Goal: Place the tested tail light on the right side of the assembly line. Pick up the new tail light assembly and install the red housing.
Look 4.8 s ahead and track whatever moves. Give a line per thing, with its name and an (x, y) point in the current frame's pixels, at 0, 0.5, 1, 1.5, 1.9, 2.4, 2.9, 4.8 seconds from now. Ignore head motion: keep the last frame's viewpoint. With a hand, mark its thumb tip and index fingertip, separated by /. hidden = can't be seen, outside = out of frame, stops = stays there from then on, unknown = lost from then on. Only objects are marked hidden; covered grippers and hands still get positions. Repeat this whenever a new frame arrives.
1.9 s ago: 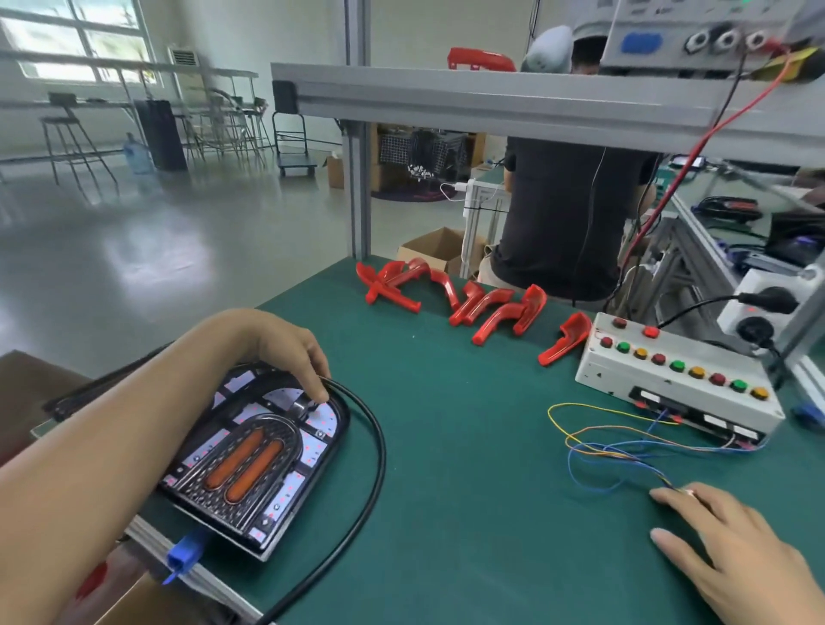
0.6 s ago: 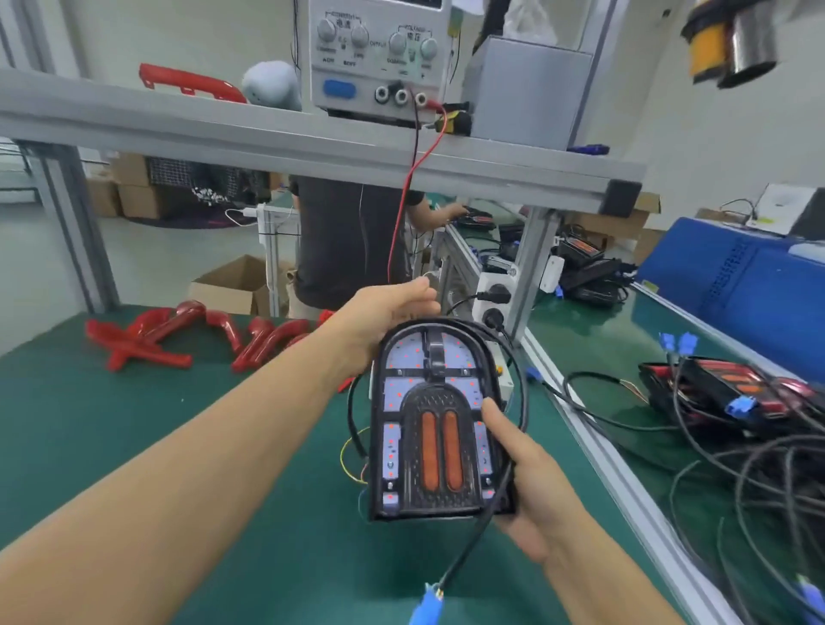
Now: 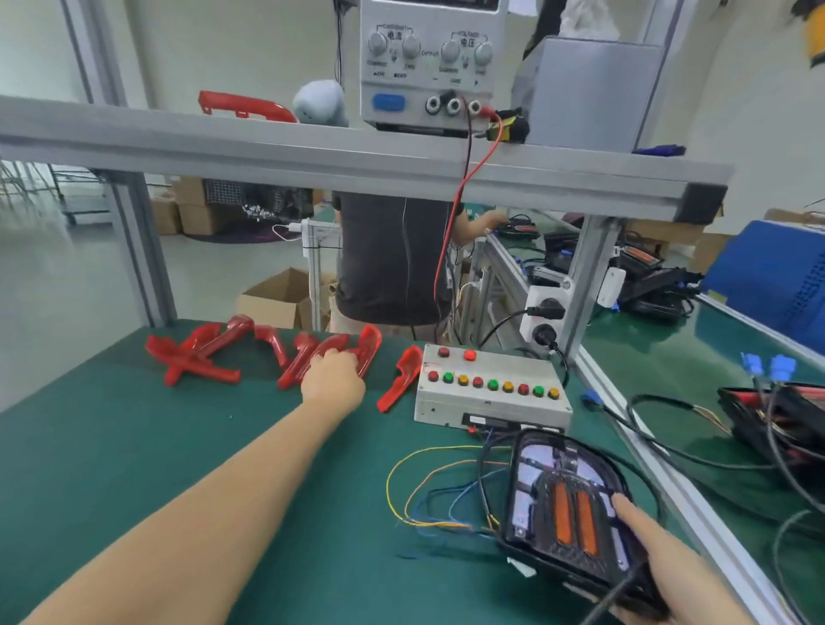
black tail light assembly with cable: (555, 497) (591, 516) (617, 540) (635, 559) (635, 559) (584, 519) (541, 478) (558, 484)
curved red housing piece: (331, 345) (342, 376) (432, 404) (497, 412) (612, 407) (660, 486) (602, 471) (496, 476)
left hand: (347, 378)/(354, 368) (330, 404)/(332, 393) (438, 413)/(449, 410) (521, 431)/(513, 415) (633, 434)/(608, 435) (519, 442)/(526, 439) (477, 406)/(491, 394) (525, 412)/(531, 402)

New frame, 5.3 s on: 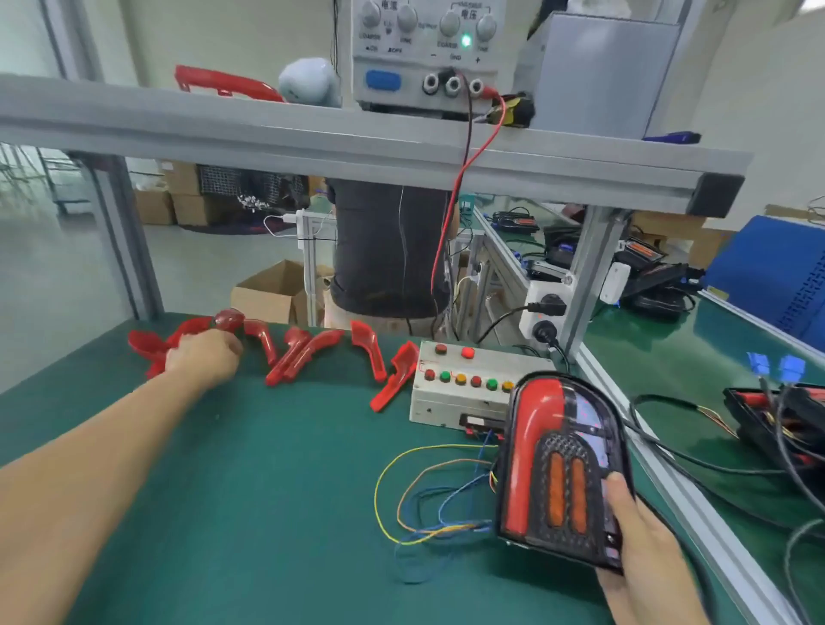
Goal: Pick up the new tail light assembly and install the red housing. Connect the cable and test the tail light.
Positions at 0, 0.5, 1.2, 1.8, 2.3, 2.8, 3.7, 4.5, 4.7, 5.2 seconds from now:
black tail light assembly with cable: (563, 470) (543, 503) (644, 564) (568, 520) (560, 525) (568, 521) outside (611, 499) (614, 515) (659, 512)
curved red housing piece: (526, 445) (503, 488) (508, 490) (512, 492) (499, 505) (497, 498) (792, 398) (567, 469) (570, 473) (614, 477)
curved red housing piece: (152, 345) (269, 288) (683, 492) (620, 495) (611, 490) (630, 513) outside (658, 509) (663, 528) (702, 517)
colored test wires with white connector: (432, 500) (432, 500) (432, 500) (432, 500) (432, 500) (432, 500) (432, 500) (516, 517) (545, 506) (499, 537)
left hand: (222, 359)/(242, 351) (278, 295)/(282, 277) (579, 499)/(615, 473) (502, 434)/(507, 433) (555, 420)/(526, 411) (571, 408)/(564, 391) outside/(577, 549) (514, 616)/(515, 591) (545, 566)/(546, 550) (558, 487)/(558, 504)
right hand: (610, 468)/(576, 466) (569, 506)/(541, 504) (623, 482)/(622, 526) (607, 500)/(624, 546) (587, 504)/(588, 464) (584, 527)/(573, 516) outside/(770, 372) (661, 481)/(649, 524) (666, 472)/(674, 471) (594, 545)/(582, 524)

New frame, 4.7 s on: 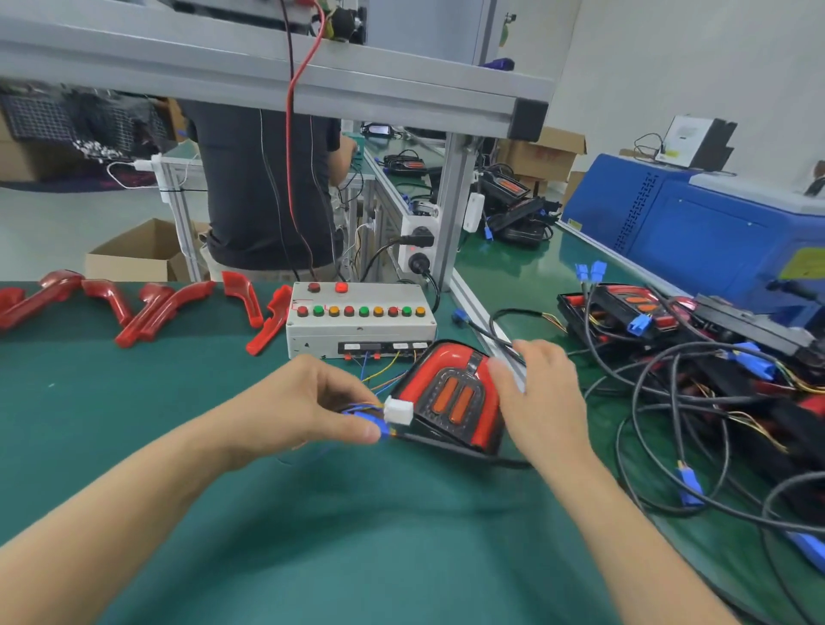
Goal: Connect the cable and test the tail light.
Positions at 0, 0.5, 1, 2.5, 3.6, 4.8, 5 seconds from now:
black tail light assembly with cable: (451, 397) (460, 377) (460, 377) (444, 394) (468, 390) (488, 390) (485, 393)
curved red housing piece: (423, 374) (437, 362) (437, 362) (417, 374) (437, 371) (456, 368) (455, 369)
curved red housing piece: (487, 399) (493, 377) (493, 377) (484, 396) (506, 388) (526, 393) (524, 395)
colored test wires with white connector: (374, 390) (341, 426) (334, 426) (346, 393) (315, 414) stops
left hand: (380, 439)/(387, 429) (392, 377)/(398, 393) (378, 392)/(378, 413) (375, 436)/(378, 444) (288, 336)/(302, 295) (433, 349)/(402, 295) (435, 346)/(400, 296)
right hand: (491, 357)/(502, 358) (424, 417)/(411, 402) (441, 406)/(428, 392) (462, 396)/(474, 404) (529, 376)/(492, 365) (546, 385)/(505, 376) (547, 386)/(503, 373)

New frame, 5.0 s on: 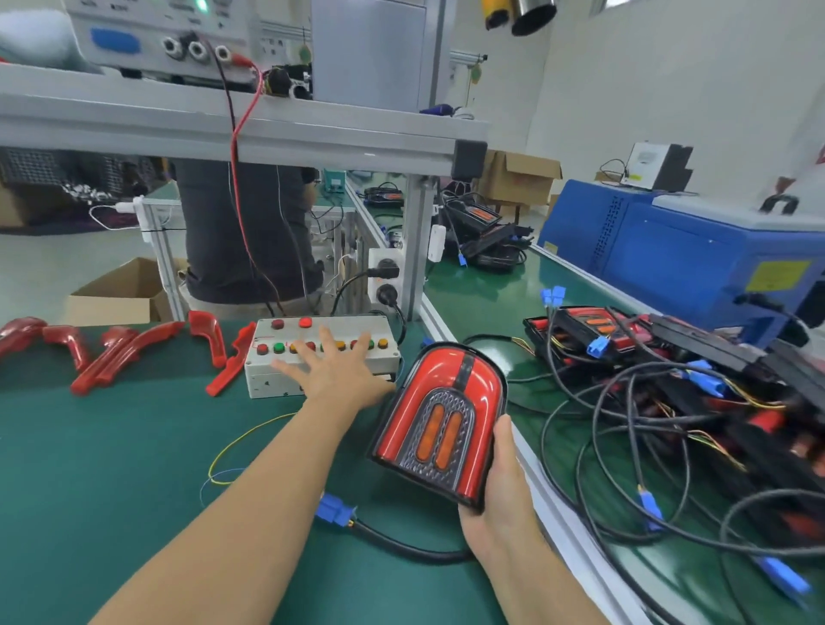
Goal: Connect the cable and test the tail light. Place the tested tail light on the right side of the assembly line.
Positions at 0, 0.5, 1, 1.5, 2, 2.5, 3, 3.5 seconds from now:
black tail light assembly with cable: (441, 425) (440, 421) (440, 422) (440, 423) (433, 437) (436, 443) (436, 443) (440, 413)
curved red housing piece: (410, 402) (410, 399) (410, 401) (410, 404) (402, 420) (404, 423) (404, 423) (410, 395)
curved red housing piece: (481, 425) (479, 424) (481, 423) (479, 423) (472, 435) (475, 442) (475, 442) (476, 398)
colored test wires with white connector: (242, 457) (242, 457) (242, 457) (242, 457) (242, 457) (266, 450) (276, 478) (276, 478)
left hand: (397, 378)/(363, 329) (379, 385)/(370, 334) (374, 371)/(373, 333) (357, 364)/(374, 338) (352, 420)/(390, 387) (324, 520)/(333, 508) (381, 422)/(375, 387) (415, 412)/(431, 405)
right hand: (502, 415)/(462, 404) (501, 412)/(464, 398) (499, 412)/(459, 401) (495, 407)/(462, 403) (479, 421)/(450, 433) (324, 551)/(354, 519) (494, 385)/(507, 433) (459, 407)/(462, 389)

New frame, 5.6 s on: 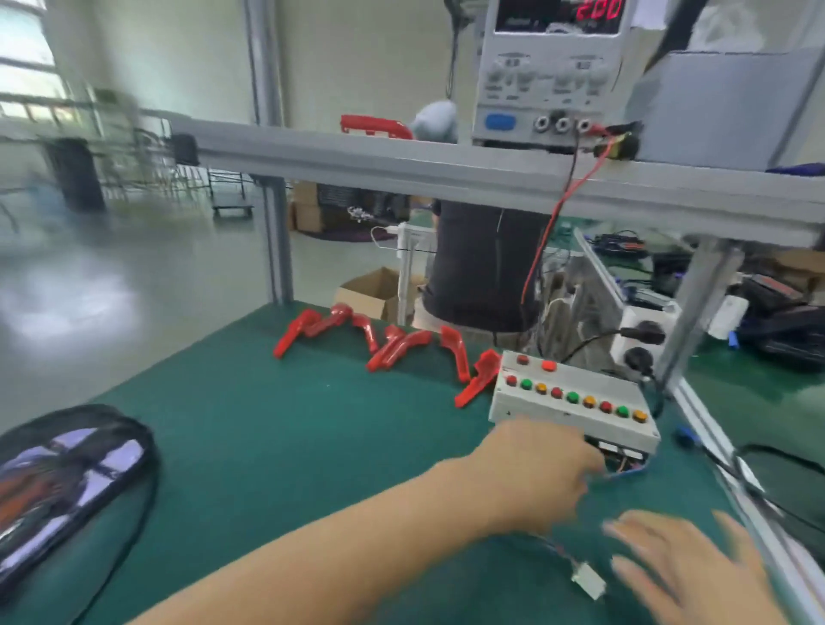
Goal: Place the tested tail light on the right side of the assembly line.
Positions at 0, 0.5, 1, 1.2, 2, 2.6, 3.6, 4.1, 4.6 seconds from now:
black tail light assembly with cable: (62, 483) (62, 483) (31, 495) (188, 393) (753, 377) (649, 539) (546, 521) (545, 524) (553, 530)
curved red housing piece: (478, 379) (478, 379) (478, 379) (478, 379) (478, 379) (478, 379) (478, 379) (481, 368) (506, 345)
colored test wires with white connector: (567, 554) (528, 522) (501, 500) (501, 497) (641, 515) stops
left hand: (579, 472)/(592, 461) (213, 347)/(223, 324) (89, 458)/(95, 445) (245, 349)/(240, 360) outside (371, 472)/(406, 476) (399, 421)/(439, 416) (470, 390)/(463, 388) (497, 370)/(503, 377)

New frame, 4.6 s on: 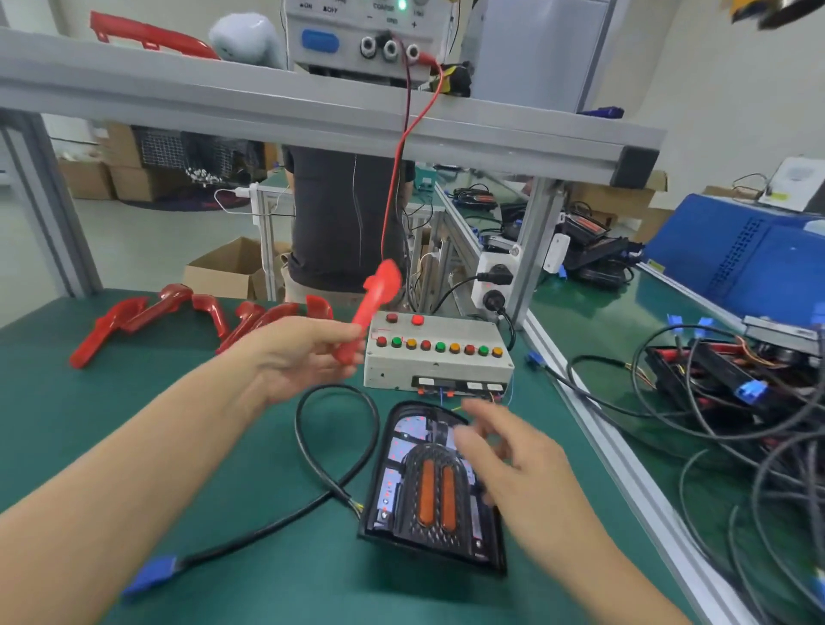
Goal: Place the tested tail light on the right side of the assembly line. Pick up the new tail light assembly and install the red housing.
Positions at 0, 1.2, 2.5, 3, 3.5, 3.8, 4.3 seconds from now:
black tail light assembly with cable: (432, 487) (435, 452) (455, 442) (451, 461) (448, 481) (448, 481) (437, 468)
curved red housing piece: (370, 307) (390, 436) (401, 435) (414, 462) (429, 492) (429, 492) (408, 468)
curved red housing piece: (103, 330) (103, 330) (103, 330) (113, 316) (300, 284) (478, 351) (464, 421)
left hand: (363, 336)/(371, 341) (387, 358)/(424, 395) (398, 330)/(387, 323) (103, 357)/(99, 348) (305, 323)/(320, 316) (474, 420)/(503, 398) (362, 421)/(367, 440)
right hand: (451, 427)/(449, 396) (373, 578)/(408, 494) (403, 542)/(412, 527) unknown

